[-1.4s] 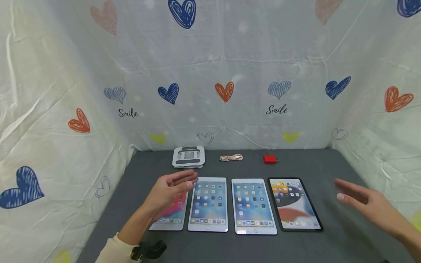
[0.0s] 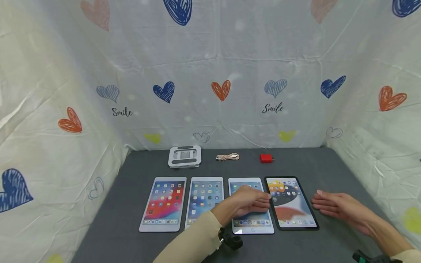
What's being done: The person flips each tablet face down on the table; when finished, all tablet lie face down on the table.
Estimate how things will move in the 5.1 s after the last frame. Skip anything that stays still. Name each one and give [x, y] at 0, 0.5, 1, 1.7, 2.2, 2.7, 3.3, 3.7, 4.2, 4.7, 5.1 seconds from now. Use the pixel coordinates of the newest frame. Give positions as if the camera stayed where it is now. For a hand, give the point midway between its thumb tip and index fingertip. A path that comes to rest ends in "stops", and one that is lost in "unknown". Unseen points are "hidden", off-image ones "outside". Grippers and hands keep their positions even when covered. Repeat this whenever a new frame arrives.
gray tablet with black bezel: [291, 202] [295, 202] [310, 202] [304, 194] [292, 194] [279, 196] [285, 198] [291, 200] stops
left hand: [270, 198] [277, 199] [287, 201] [299, 178] [285, 172] [270, 176] [267, 184] [274, 188] [275, 191] [247, 193] [229, 197]

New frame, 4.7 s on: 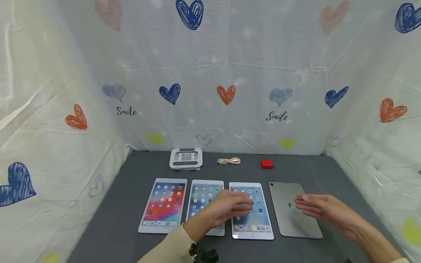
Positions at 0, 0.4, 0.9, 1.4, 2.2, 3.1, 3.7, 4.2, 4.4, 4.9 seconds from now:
gold tablet with white bezel: [251, 210] [251, 210] [251, 210] [253, 210] [267, 206] [257, 203] [246, 202] [235, 202] [238, 203] [248, 206]
left hand: [249, 199] [230, 201] [229, 207] [233, 205] [243, 205] [256, 184] [238, 180] [220, 183] [221, 188] [229, 193]
right hand: [300, 198] [284, 199] [274, 204] [273, 203] [282, 196] [264, 187] [247, 184] [249, 193] [254, 196] [268, 197]

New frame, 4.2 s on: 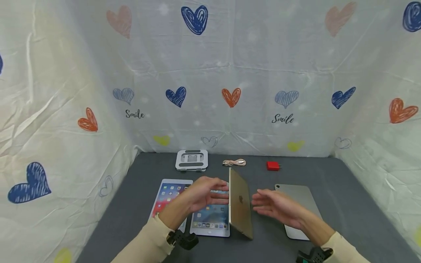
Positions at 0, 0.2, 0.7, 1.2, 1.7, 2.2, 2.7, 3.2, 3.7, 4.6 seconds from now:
gold tablet with white bezel: [240, 203] [243, 204] [253, 208] [258, 210] stops
gold tablet with white bezel: [211, 208] [211, 208] [211, 208] [211, 208] [211, 208] [211, 208] [211, 208] [211, 208] [211, 208] [228, 203]
left hand: [225, 184] [226, 189] [234, 195] [238, 197] [226, 193] [200, 191] [189, 198] [191, 199] [192, 198] [210, 201]
right hand: [254, 195] [259, 198] [273, 199] [279, 200] [273, 193] [256, 190] [237, 196] [232, 199] [233, 198] [245, 191]

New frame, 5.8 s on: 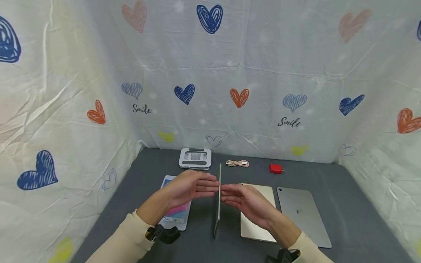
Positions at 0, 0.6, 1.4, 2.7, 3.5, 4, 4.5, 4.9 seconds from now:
gold tablet with white bezel: [218, 201] [207, 201] [211, 205] [216, 206] stops
gold tablet with white bezel: [173, 202] [173, 202] [173, 202] [173, 202] [173, 202] [177, 202] [191, 202] [186, 201]
left hand: [212, 178] [193, 181] [197, 191] [163, 188] [150, 195] [157, 197] [177, 199] [185, 183]
right hand: [225, 187] [222, 194] [233, 200] [215, 189] [193, 195] [197, 193] [205, 191] [195, 186]

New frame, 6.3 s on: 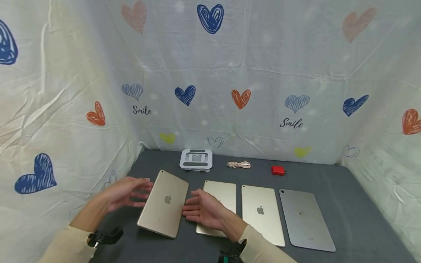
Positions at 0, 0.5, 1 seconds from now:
gold tablet with white bezel: [164, 203] [172, 205] [175, 204]
left hand: [150, 185] [155, 190] [160, 191]
right hand: [187, 199] [194, 198] [197, 197]

